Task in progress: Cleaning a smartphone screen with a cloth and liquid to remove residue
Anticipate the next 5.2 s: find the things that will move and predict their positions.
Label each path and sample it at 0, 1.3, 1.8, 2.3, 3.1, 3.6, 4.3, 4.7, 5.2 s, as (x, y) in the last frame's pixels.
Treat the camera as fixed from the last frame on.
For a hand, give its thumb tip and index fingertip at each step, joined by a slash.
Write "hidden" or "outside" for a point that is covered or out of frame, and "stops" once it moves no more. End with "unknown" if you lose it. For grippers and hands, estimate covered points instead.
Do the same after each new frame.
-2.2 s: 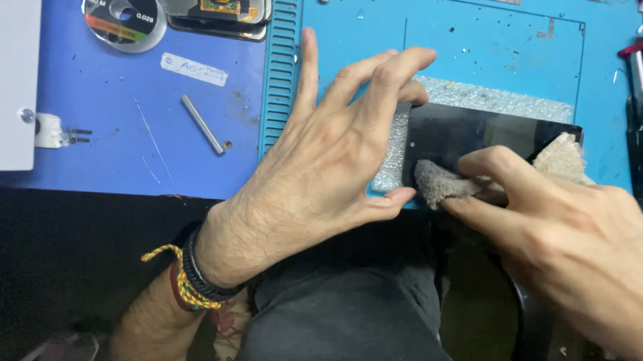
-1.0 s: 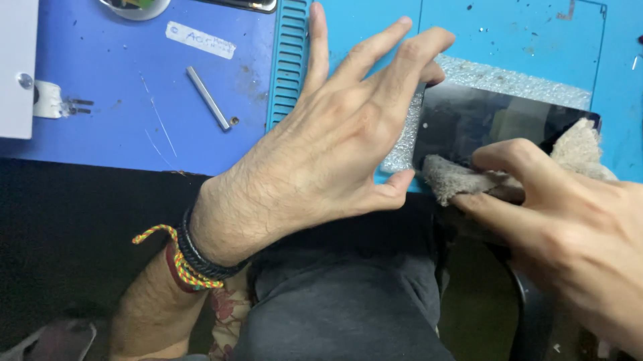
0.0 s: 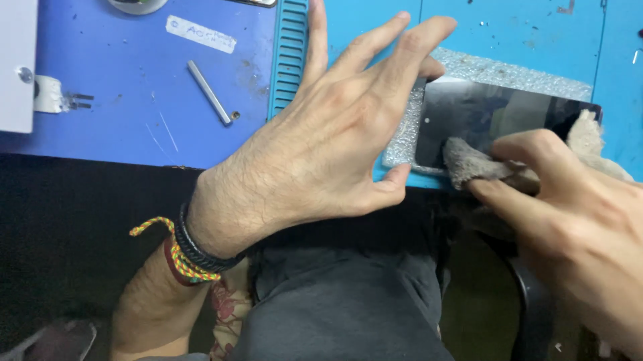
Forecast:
grey cleaning cloth: (497, 168) (506, 147) (463, 134) (456, 142) (464, 153) (557, 226) (541, 209) (516, 185) (505, 181)
left hand: (402, 161)/(446, 30) (394, 164)/(450, 11) (386, 158)/(447, 12) (395, 147)/(454, 11) (394, 153)/(451, 26) (396, 150)/(442, 5) (439, 175)/(480, 51) (423, 156)/(483, 60) (421, 154)/(471, 89)
right hand: (504, 211)/(476, 180) (507, 170)/(487, 169) (467, 162)/(449, 144) (462, 168)/(448, 163) (468, 178)/(448, 167) (512, 272)/(493, 250) (532, 236)/(549, 239) (527, 222)/(521, 193) (517, 213)/(508, 190)

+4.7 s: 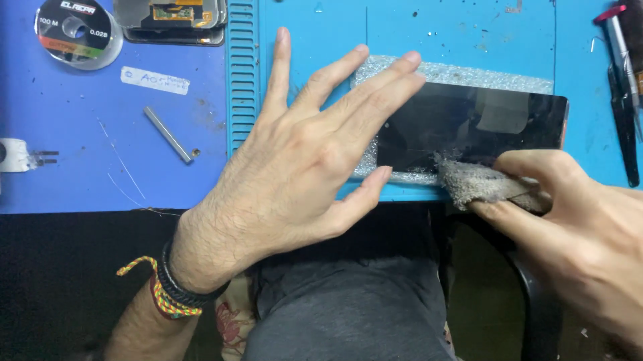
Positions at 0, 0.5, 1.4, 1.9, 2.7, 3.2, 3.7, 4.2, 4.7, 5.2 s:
grey cleaning cloth: (484, 186) (473, 182) (451, 174) (448, 174) (484, 178) (487, 176) (479, 166) (483, 174) (484, 171) (475, 167)
left hand: (381, 169)/(418, 74) (378, 168)/(416, 101) (375, 167)/(412, 97) (373, 165)/(409, 96) (379, 163)/(414, 98) (377, 162)/(414, 95) (375, 167)/(414, 97) (374, 164)/(415, 95) (380, 165)/(424, 95) (378, 165)/(420, 96)
right hand: (498, 221)/(490, 192) (487, 214)/(477, 191) (484, 196)/(448, 184) (488, 200)/(447, 187) (489, 208)/(493, 170) (480, 190)/(502, 165) (510, 194)/(480, 176) (514, 219)/(489, 182) (525, 202)/(484, 180) (523, 195)/(474, 176)

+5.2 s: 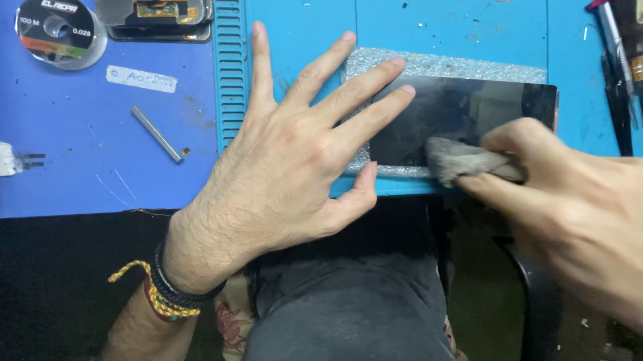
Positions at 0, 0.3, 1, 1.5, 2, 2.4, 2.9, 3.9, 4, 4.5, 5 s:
grey cleaning cloth: (468, 161) (479, 148) (433, 144) (448, 143) (456, 143) (462, 154) (476, 146) (468, 140) (484, 146) stops
left hand: (369, 162)/(409, 90) (368, 161)/(395, 63) (372, 168)/(393, 58) (371, 169)/(394, 59) (373, 166)/(395, 60) (374, 166)/(397, 59) (374, 161)/(390, 51) (373, 163)/(387, 51) (374, 161)/(385, 50) (378, 162)/(386, 51) (376, 164)/(381, 49)
right hand: (516, 188)/(467, 171) (519, 174)/(482, 156) (492, 173)/(444, 160) (493, 174)/(448, 153) (496, 172)/(458, 154) (522, 184)/(461, 164) (514, 162)/(474, 151) (504, 154)/(463, 148) (474, 157)/(498, 148) (477, 153)/(499, 148) (473, 152)/(497, 151)

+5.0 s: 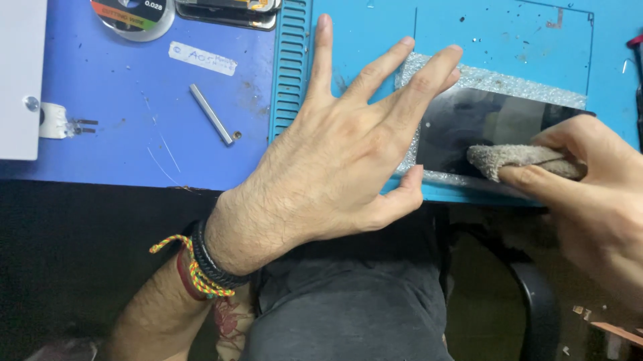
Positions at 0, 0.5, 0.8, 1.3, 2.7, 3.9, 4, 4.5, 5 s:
grey cleaning cloth: (514, 159) (517, 160) (508, 154) (500, 153) (501, 154) (450, 153) (468, 157) (464, 154) (511, 143)
left hand: (419, 167)/(451, 57) (417, 171)/(451, 61) (414, 166)/(451, 55) (411, 170)/(448, 61) (417, 167)/(451, 59) (418, 168)/(457, 61) (421, 169)/(460, 56) (419, 173)/(462, 65) (422, 171)/(466, 64)
right hand: (504, 167)/(527, 168) (503, 169)/(532, 163) (497, 160)/(521, 157) (512, 173)/(494, 166) (487, 159)/(518, 156) (504, 185)/(458, 170) (518, 192)/(473, 171) (496, 170)/(483, 192) (554, 195)/(511, 162)

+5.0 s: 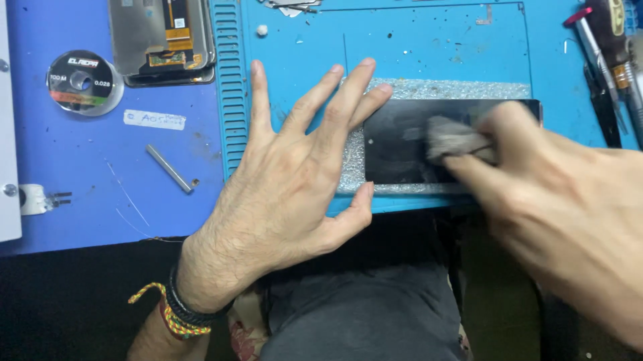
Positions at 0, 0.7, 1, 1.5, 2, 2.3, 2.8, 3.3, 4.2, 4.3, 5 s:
grey cleaning cloth: (457, 142) (500, 277) (513, 280) (483, 301) (545, 295) (473, 275) (441, 290) (501, 338) (561, 291) (597, 281) (598, 295)
left hand: (369, 186)/(380, 84) (372, 188)/(390, 70) (380, 182)/(404, 88) (501, 315)/(519, 287) (471, 356)/(436, 358) outside/(481, 322) outside/(378, 321) outside outside (457, 352)/(408, 297) outside/(505, 276)
right hand: (506, 187)/(459, 161) (525, 301)/(498, 287) (516, 303)/(497, 302) (459, 293)/(445, 289) (520, 298)/(525, 253) (590, 226)/(452, 229) (546, 282)/(504, 192) outside (533, 297)/(596, 240) (615, 278)/(642, 223) outside

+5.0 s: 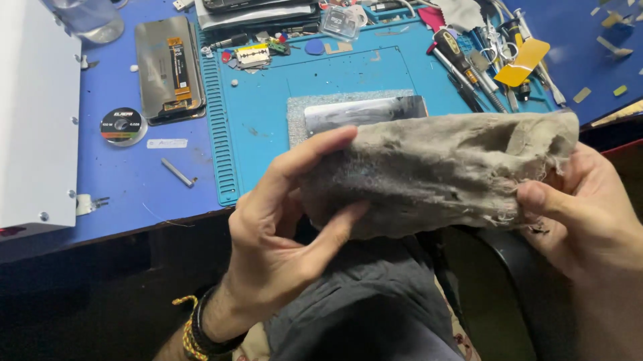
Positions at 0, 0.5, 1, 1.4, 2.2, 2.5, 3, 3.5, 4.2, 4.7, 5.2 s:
grey cleaning cloth: (437, 175) (474, 200) (478, 279) (351, 242) (21, 240) outside outside outside outside outside outside
clear plastic spray bottle: (90, 16) (90, 16) (90, 16) (90, 16) outside outside (244, 210) (167, 245) outside outside outside
left hand: (363, 206)/(340, 137) (368, 210)/(360, 192) (392, 254)/(375, 251) (316, 217)/(341, 221) outside/(27, 147) outside outside outside outside unknown
right hand: (522, 192)/(503, 141) (548, 221)/(552, 185) (609, 293)/(601, 289) (370, 266)/(343, 181) outside outside (70, 243)/(143, 161) outside/(152, 246) unknown

